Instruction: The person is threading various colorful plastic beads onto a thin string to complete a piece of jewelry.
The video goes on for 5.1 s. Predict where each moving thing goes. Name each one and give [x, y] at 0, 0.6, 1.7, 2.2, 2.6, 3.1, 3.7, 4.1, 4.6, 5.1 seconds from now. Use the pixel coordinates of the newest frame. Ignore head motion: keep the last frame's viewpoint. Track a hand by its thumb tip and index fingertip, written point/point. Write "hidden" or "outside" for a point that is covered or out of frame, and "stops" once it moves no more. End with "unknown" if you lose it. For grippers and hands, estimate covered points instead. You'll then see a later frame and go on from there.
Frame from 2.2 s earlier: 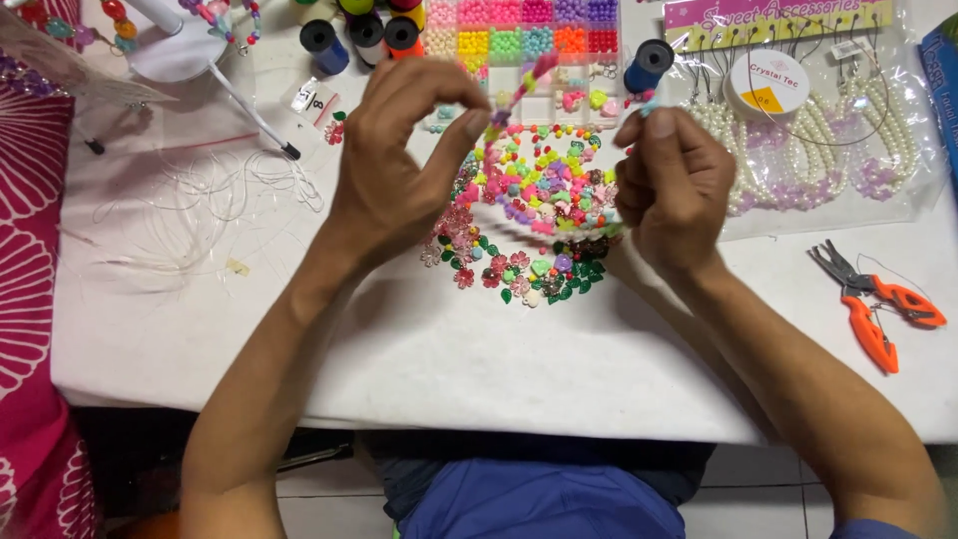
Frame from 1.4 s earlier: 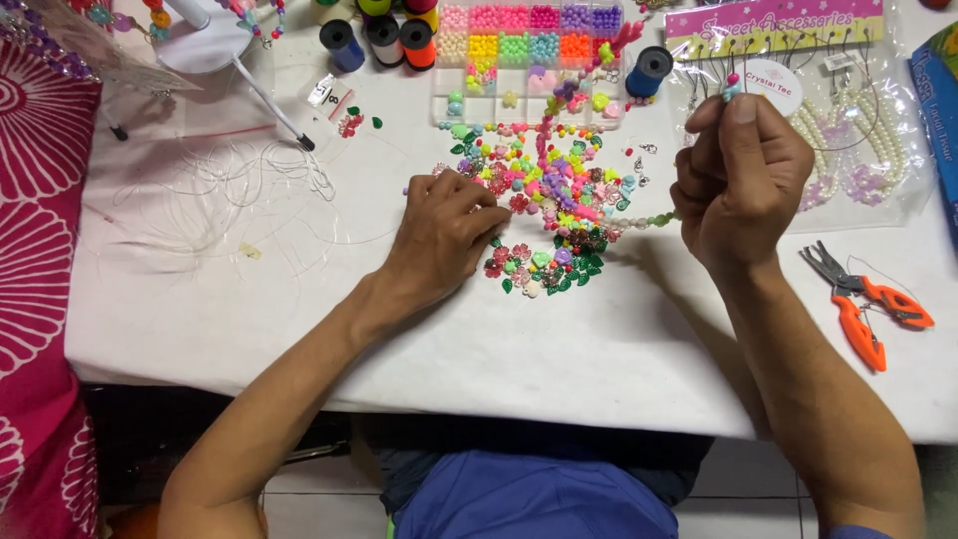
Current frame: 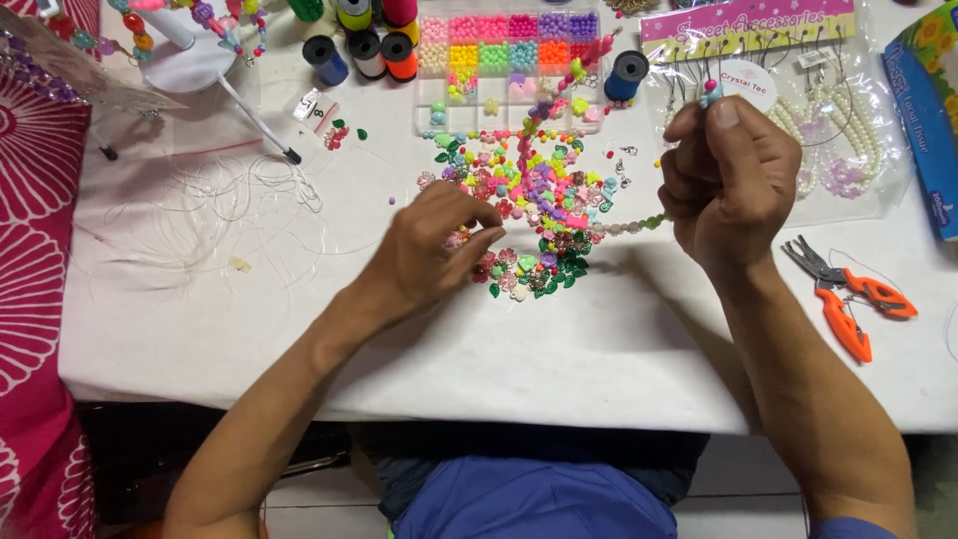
colorful beaded headband: [569, 222] [568, 231] [560, 227] [562, 226] [559, 230] [561, 232] [561, 250] stops
pink shaped bead: hidden hidden hidden hidden hidden hidden [616, 97] [630, 119] [631, 124] hidden
left hand: [504, 232]/[496, 231] [510, 169]/[510, 156] [452, 296]/[443, 290] [463, 194]/[450, 186] [467, 197]/[453, 193] [472, 191]/[458, 188] [618, 89]/[615, 85] [629, 106]/[630, 103] [632, 112]/[630, 109] [666, 138]/[682, 83]
right hand: [719, 107]/[675, 139] [710, 122]/[663, 152] [720, 117]/[670, 147] [718, 117]/[670, 147] [709, 122]/[662, 153] [706, 124]/[656, 153] [673, 151]/[640, 182] [669, 158]/[661, 210] [668, 157]/[658, 210] [672, 157]/[627, 183]

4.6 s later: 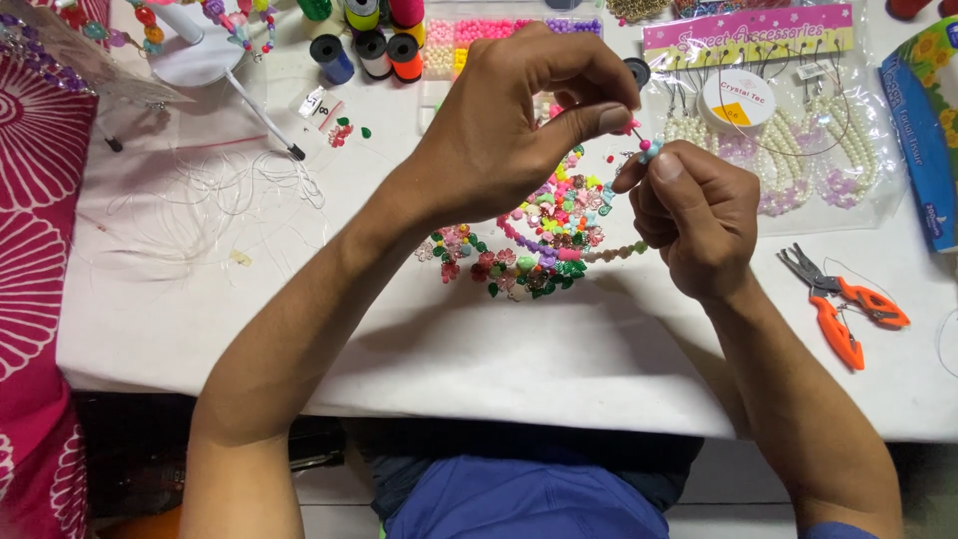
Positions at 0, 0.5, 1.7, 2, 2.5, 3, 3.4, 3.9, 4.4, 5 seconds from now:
pink shaped bead: [630, 126] hidden [656, 132] [650, 139] [632, 161] [622, 168] [618, 171] [625, 169] [654, 152] [672, 136]
left hand: [632, 114]/[629, 111] [664, 139]/[681, 86] [448, 283]/[441, 281] [461, 244]/[458, 236] [613, 145]/[621, 91] [613, 164]/[614, 108] [609, 169]/[607, 108] [617, 124]/[625, 139] [645, 161]/[646, 83] [489, 233]/[483, 224]
right hand: [666, 160]/[656, 212] [670, 160]/[626, 186] [676, 159]/[644, 192] [673, 164]/[668, 219] [658, 183]/[606, 193] [649, 188]/[602, 203] [646, 190]/[597, 204] [648, 187]/[600, 205] [676, 178]/[622, 186] [694, 168]/[667, 208]

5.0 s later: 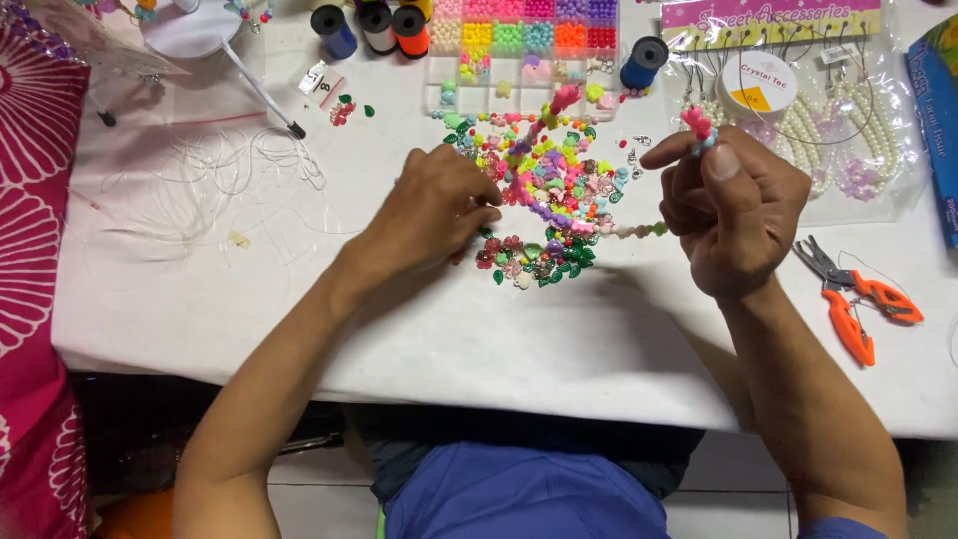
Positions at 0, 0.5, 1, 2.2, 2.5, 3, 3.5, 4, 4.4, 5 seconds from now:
colorful beaded headband: [569, 223] [571, 226] [572, 236] [573, 238] [571, 238] [579, 238] [578, 231] [578, 230] [572, 243] [553, 249]
pink shaped bead: [696, 120] [691, 125] [665, 142] [655, 144] [653, 143] [653, 137] [656, 138] [653, 138] [664, 132] [681, 123]
small metal end cap: hidden hidden [644, 97] [655, 94] [654, 97] [649, 112] [649, 119] [647, 121] [666, 113] [679, 106]
left hand: [496, 219]/[490, 209] [489, 220]/[499, 214] [639, 109]/[640, 66] [657, 112]/[650, 86] [654, 112]/[648, 87] [652, 116]/[650, 98] [656, 111]/[649, 100] [653, 111]/[648, 98] [663, 106]/[667, 81] [513, 109]/[569, 90]
right hand: [719, 155]/[686, 197] [716, 156]/[678, 195] [689, 168]/[640, 190] [685, 166]/[625, 184] [682, 166]/[627, 187] [682, 166]/[665, 225] [682, 166]/[646, 196] [683, 163]/[641, 192] [687, 156]/[648, 195] [700, 145]/[635, 173]

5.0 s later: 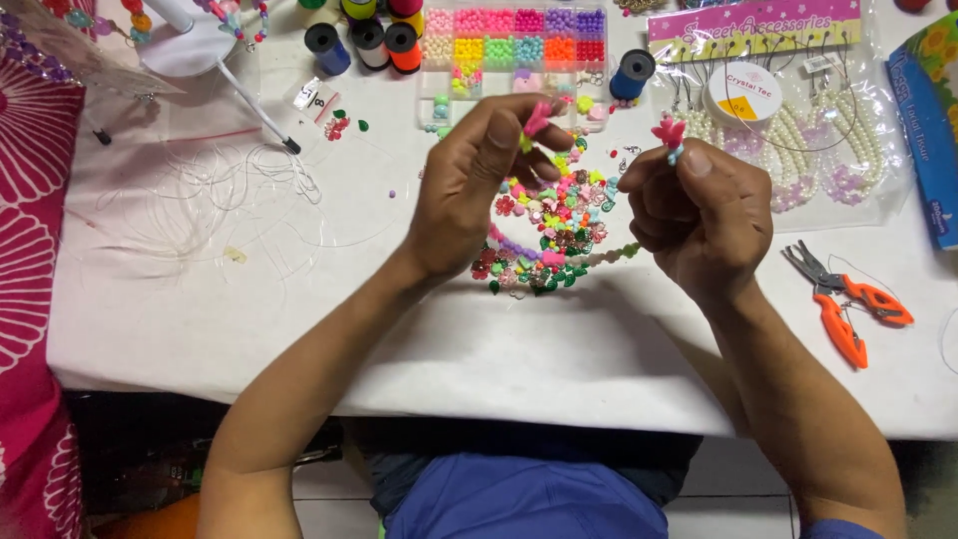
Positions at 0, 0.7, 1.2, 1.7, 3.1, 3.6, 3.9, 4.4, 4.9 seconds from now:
colorful beaded headband: [548, 258] [523, 233] [518, 234] [524, 215] [530, 216] [532, 220] [529, 223] [518, 171] [502, 195]
pink shaped bead: [669, 133] [608, 128] [604, 146] hidden hidden hidden hidden hidden [529, 185]
left hand: [504, 123]/[559, 103] [501, 154]/[512, 192] [501, 166]/[503, 201] [515, 170]/[533, 139] [530, 174]/[549, 150] [526, 162]/[546, 138] [517, 133]/[529, 103] [588, 246]/[556, 183] [526, 214]/[532, 197]
right hand: [688, 154]/[626, 182] [657, 123]/[618, 89] [613, 139]/[593, 112] [552, 127]/[555, 127] [568, 134]/[578, 133] [612, 138]/[596, 106] [618, 134]/[607, 124] [574, 181]/[571, 167] [560, 169]/[535, 149]

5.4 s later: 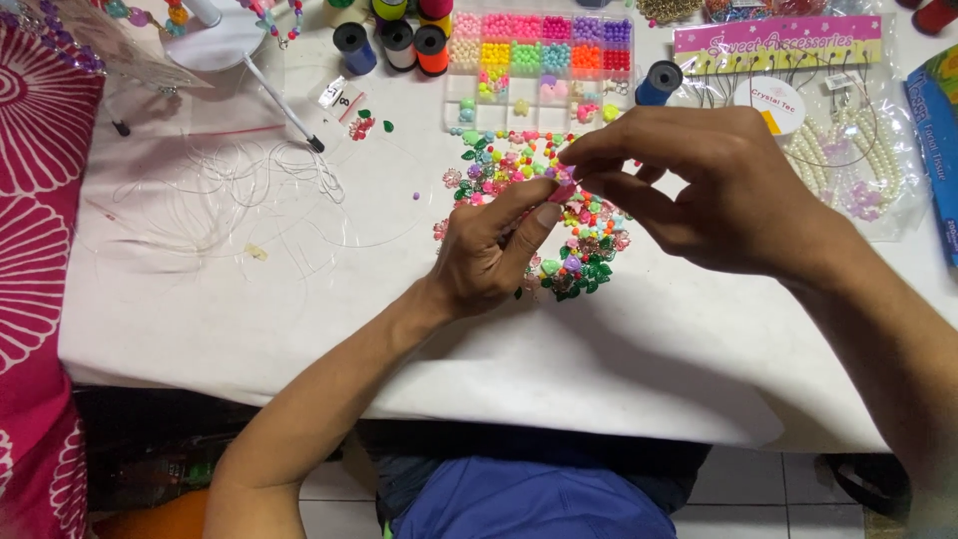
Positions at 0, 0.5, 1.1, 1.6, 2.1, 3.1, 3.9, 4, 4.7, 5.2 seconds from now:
colorful beaded headband: [536, 198] [540, 196] [543, 193] [548, 197] [559, 195] [563, 211] [632, 324] [645, 319] [822, 370] [787, 288]
pink shaped bead: [563, 192] [566, 190] [578, 174] [578, 177] [586, 178] hidden [585, 444] [591, 438] [716, 469] [713, 404]
left hand: [546, 214]/[558, 185] [548, 211]/[564, 188] [543, 208]/[549, 191] [534, 214]/[527, 239] [537, 218]/[524, 243] [519, 189]/[503, 228] [518, 343]/[533, 344] [517, 342]/[530, 335] [592, 366]/[589, 335] [644, 305]/[655, 224]
right hand: [585, 177]/[568, 162] [608, 165]/[580, 134] [604, 155]/[588, 137] [599, 158]/[584, 146] [605, 168]/[592, 161] [676, 110]/[668, 43] [673, 350]/[665, 338] [671, 356]/[669, 348] [782, 345]/[802, 333] [770, 288]/[799, 280]

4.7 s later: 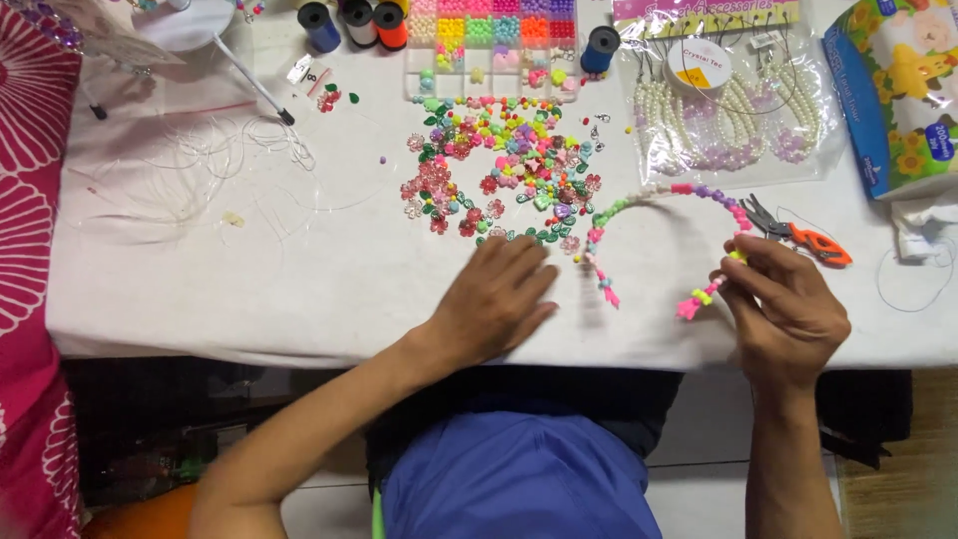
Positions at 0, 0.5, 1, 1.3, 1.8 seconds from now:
colorful beaded headband: [671, 190] [671, 164] [703, 83] [691, 77] [685, 60]
pink shaped bead: [611, 296] [625, 274] [639, 202] [632, 179] [626, 166]
pile of loose colorful beads: [501, 172] [501, 165] [499, 163] [500, 162] [513, 141]
left hand: [554, 306]/[549, 276] [602, 253]/[605, 175] [621, 221]/[608, 140] [594, 218]/[589, 175] [529, 308]/[549, 253]
right hand: [720, 272]/[733, 256] [709, 225]/[734, 216] [744, 149]/[740, 150] [758, 131]/[765, 132] [745, 201]/[737, 196]

